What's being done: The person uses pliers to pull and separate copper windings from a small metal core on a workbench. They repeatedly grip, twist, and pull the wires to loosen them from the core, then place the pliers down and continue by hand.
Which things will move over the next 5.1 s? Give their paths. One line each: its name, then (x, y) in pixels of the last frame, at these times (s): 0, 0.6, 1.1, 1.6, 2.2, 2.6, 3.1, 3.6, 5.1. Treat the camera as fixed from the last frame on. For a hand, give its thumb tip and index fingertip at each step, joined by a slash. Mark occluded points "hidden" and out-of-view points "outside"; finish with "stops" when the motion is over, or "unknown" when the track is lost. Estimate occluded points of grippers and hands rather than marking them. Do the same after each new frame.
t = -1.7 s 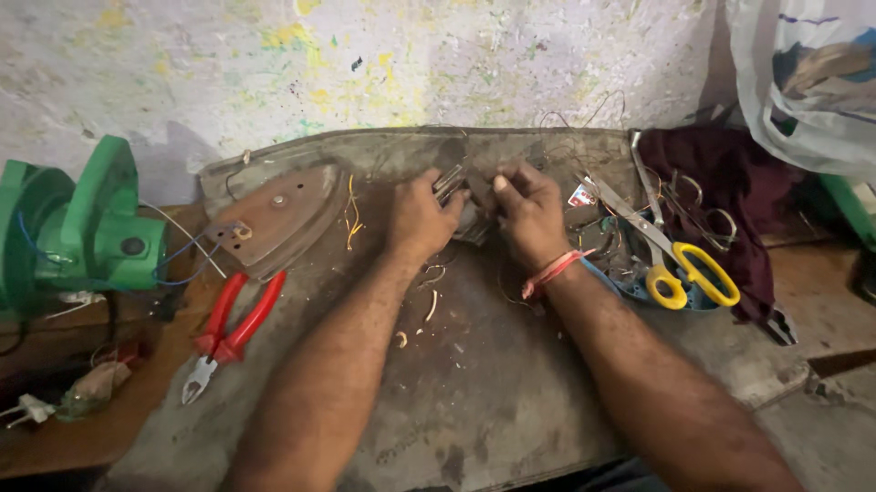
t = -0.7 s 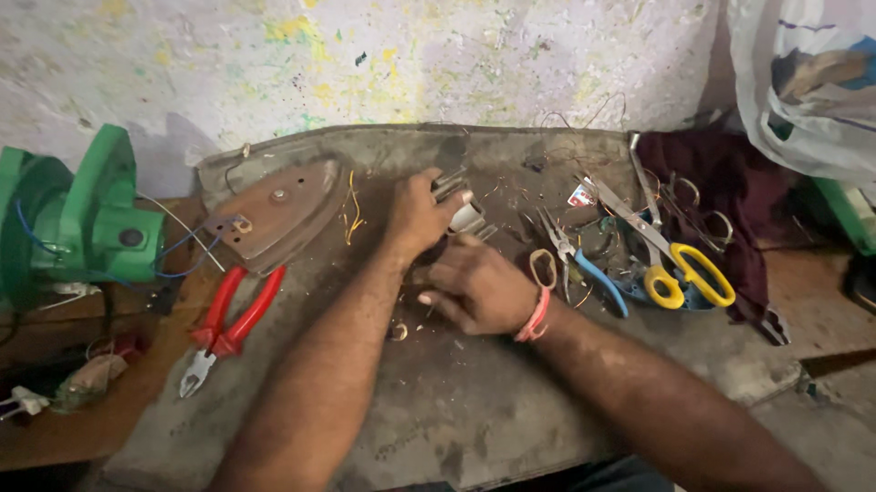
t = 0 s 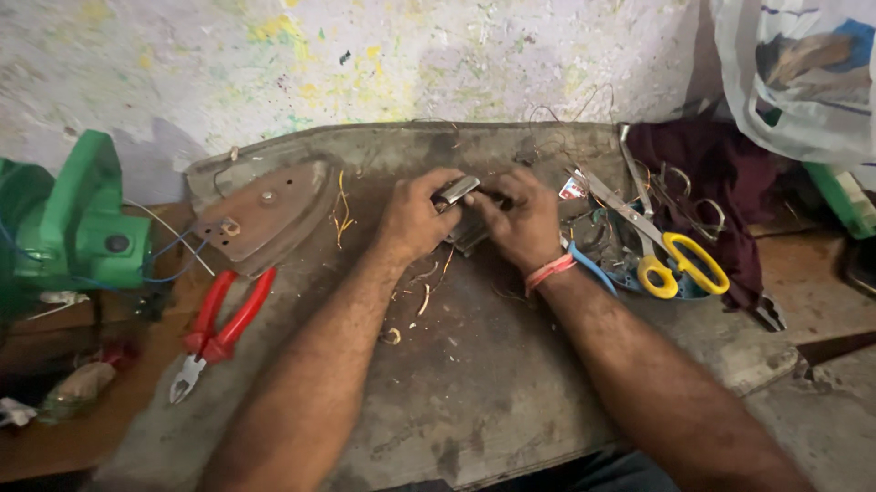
blue-handled needle-nose pliers: (571, 249) (571, 249) (566, 250) (562, 251) (562, 234) (524, 217) (516, 223) (510, 239) (534, 200)
left hand: (458, 204)/(461, 171) (452, 204)/(459, 174) (464, 203)/(457, 173) (461, 208)/(450, 181) (458, 221)/(451, 179) (460, 213)/(456, 177) (463, 219)/(461, 181) (463, 211)/(451, 194) (476, 201)/(452, 190)
right hand: (471, 199)/(482, 188) (482, 188)/(490, 187) (515, 169)/(525, 165) (560, 291)/(579, 260) (571, 262)/(576, 245) (514, 268)/(540, 236) (524, 254)/(529, 236) (505, 263)/(515, 258) (536, 217)/(554, 212)

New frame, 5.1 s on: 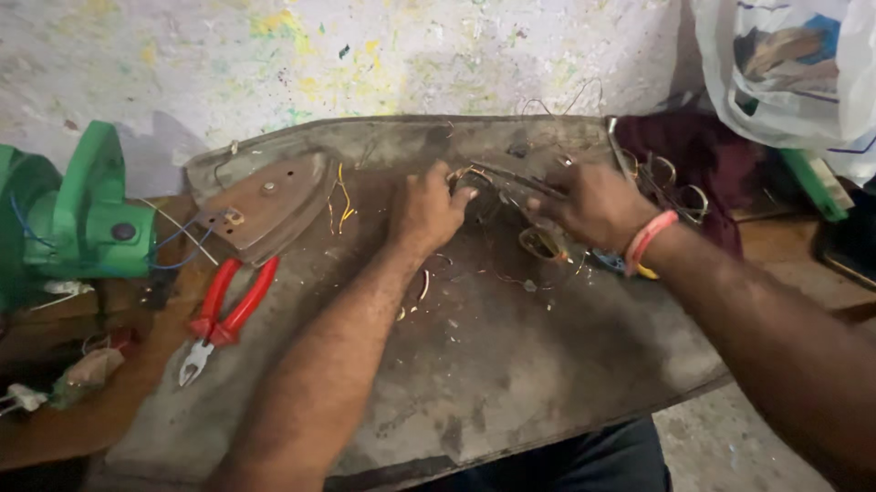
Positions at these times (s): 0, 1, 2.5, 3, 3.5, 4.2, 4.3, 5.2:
small metal motor core with copper windings: (474, 195) (466, 200) (470, 199) (468, 198) (474, 198) (440, 176) stops
blue-handled needle-nose pliers: (531, 187) (490, 229) (509, 205) (499, 223) (514, 200) (534, 257) (516, 261) (511, 250)
left hand: (473, 191)/(449, 181) (461, 191)/(450, 183) (466, 194)/(450, 183) (463, 195)/(448, 184) (469, 192)/(452, 182) (422, 169)/(428, 169) stops
right hand: (533, 205)/(550, 200) (511, 218)/(499, 245) (509, 237)/(523, 223) (515, 203)/(509, 237) (513, 218)/(532, 217) (543, 261)/(518, 277) (542, 268)/(511, 280) (535, 264)/(509, 283)

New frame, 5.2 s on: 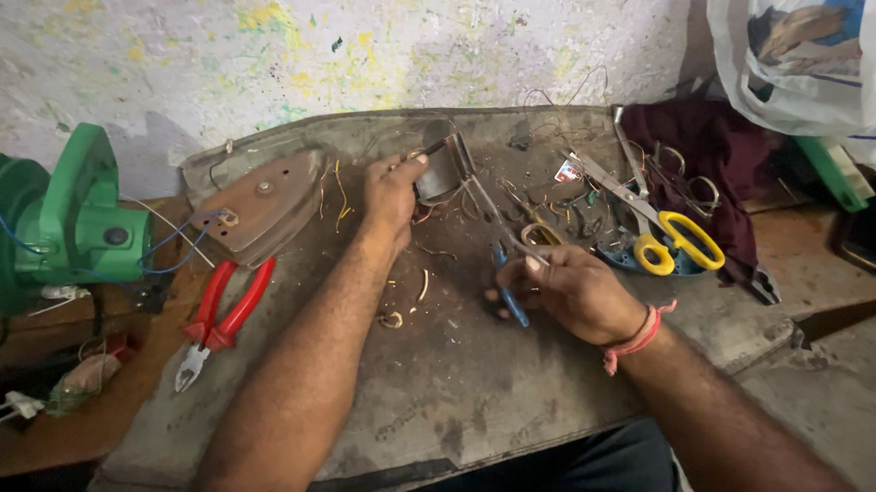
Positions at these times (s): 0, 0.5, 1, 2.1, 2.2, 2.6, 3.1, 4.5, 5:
small metal motor core with copper windings: (439, 171) (438, 180) (439, 190) (455, 196) (455, 192) (449, 186) (475, 207) (471, 197) (468, 206)
blue-handled needle-nose pliers: (508, 246) (519, 255) (526, 248) (520, 221) (519, 214) (532, 216) (543, 216) (529, 184) (536, 211)
left hand: (419, 160)/(424, 165) (426, 162)/(413, 168) (435, 173)/(438, 185) (447, 178)/(449, 184) (443, 171)/(444, 177) (441, 168)/(450, 181) (442, 183)/(463, 138) (466, 153)/(485, 166) (474, 164)/(492, 170)
right hand: (532, 261)/(505, 280) (521, 285)/(539, 285) (534, 262)/(533, 286) (534, 236)/(556, 258) (529, 229)/(550, 255) (543, 213)/(533, 236) (548, 229)/(558, 235) (552, 189)/(543, 154) (549, 230)/(562, 209)

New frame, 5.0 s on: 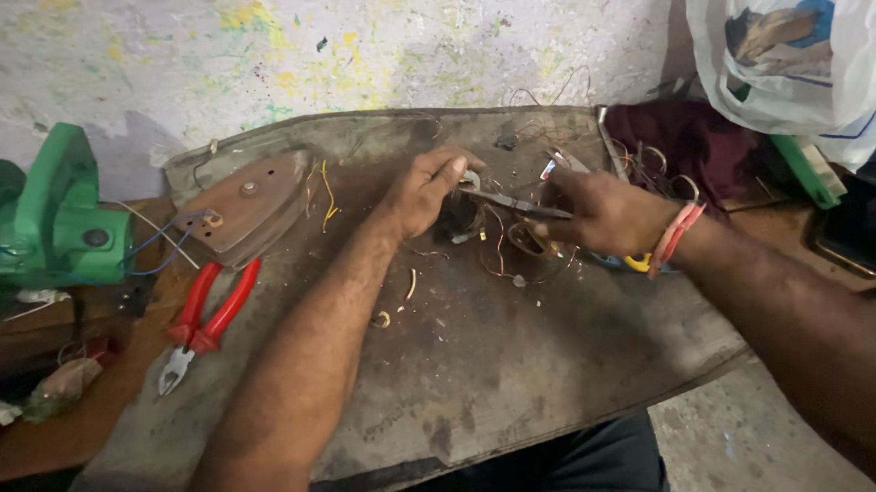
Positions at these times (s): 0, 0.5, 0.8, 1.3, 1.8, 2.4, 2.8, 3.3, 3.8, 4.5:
small metal motor core with copper windings: (458, 205) (460, 208) (457, 210) (459, 194) (455, 196) (453, 196) (452, 195) (446, 190) (467, 172) (495, 155)
blue-handled needle-nose pliers: (527, 208) (529, 217) (528, 210) (518, 182) (525, 183) (518, 205) (528, 228) (592, 195) stops
left hand: (464, 163)/(482, 169) (466, 168)/(484, 172) (466, 167)/(483, 174) (453, 152)/(472, 167) (450, 203)/(454, 162) (446, 192)/(433, 163) (446, 192)/(437, 165) (447, 183)/(435, 168) (463, 196)/(445, 154) (477, 192)/(455, 152)
right hand: (539, 227)/(552, 207) (540, 219)/(542, 236) (540, 226)/(541, 203) (531, 204)/(528, 168) (543, 205)/(534, 178) (531, 197)/(517, 218) (535, 226)/(526, 252) (480, 207)/(500, 181) (488, 172)/(482, 153) (516, 150)/(504, 147)

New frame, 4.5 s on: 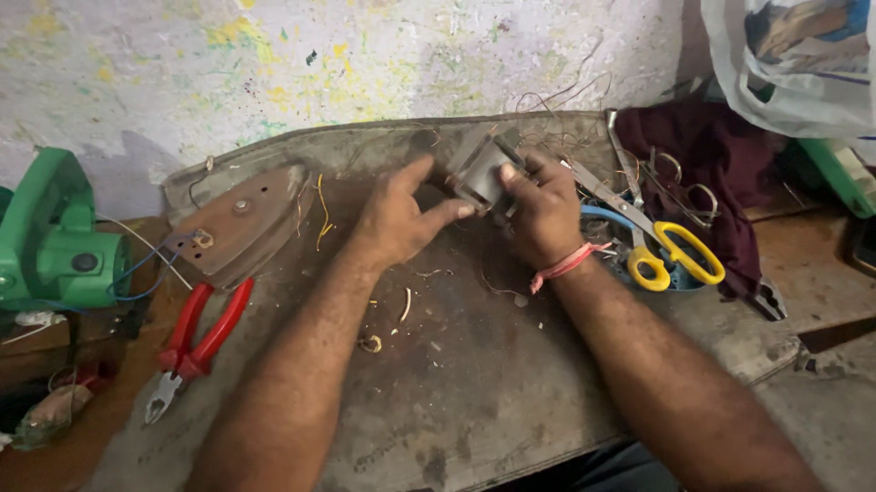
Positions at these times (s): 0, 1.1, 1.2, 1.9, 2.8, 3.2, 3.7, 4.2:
small metal motor core with copper windings: (485, 171) (506, 156) (507, 156) (509, 165) (472, 184) (461, 191) (461, 201) (463, 201)
left hand: (466, 209)/(445, 167) (478, 194)/(465, 185) (477, 188)/(467, 188) (474, 228)/(466, 229) (460, 187)/(447, 167) (449, 196)/(422, 162) (446, 203)/(430, 175) (451, 202)/(437, 171)
right hand: (505, 166)/(494, 163) (533, 153)/(517, 146) (532, 152)/(515, 147) (536, 152)/(526, 152) (487, 202)/(482, 167) (474, 209)/(474, 161) (538, 194)/(545, 173) (574, 229)/(581, 195)

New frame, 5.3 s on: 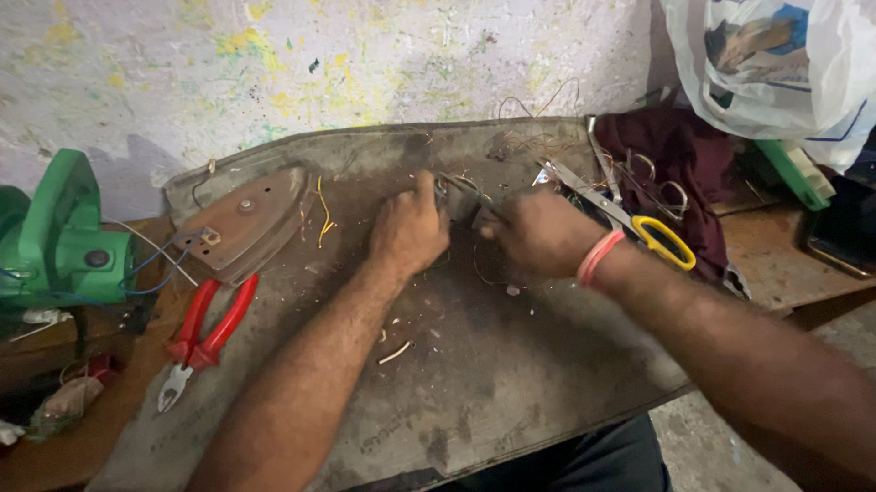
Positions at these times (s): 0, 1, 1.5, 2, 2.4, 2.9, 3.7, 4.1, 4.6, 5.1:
blue-handled needle-nose pliers: (501, 212) (497, 207) (484, 225) (499, 204) (491, 208) (489, 218) (523, 188) (522, 200) (492, 209) (480, 226)
right hand: (491, 236)/(509, 226) (496, 244)/(515, 220) (495, 213)/(483, 247) (499, 226)/(518, 220) (487, 220)/(491, 244) (480, 238)/(495, 242) (547, 204)/(542, 169) (530, 211)/(548, 192) (488, 243)/(508, 244) (490, 207)/(476, 236)

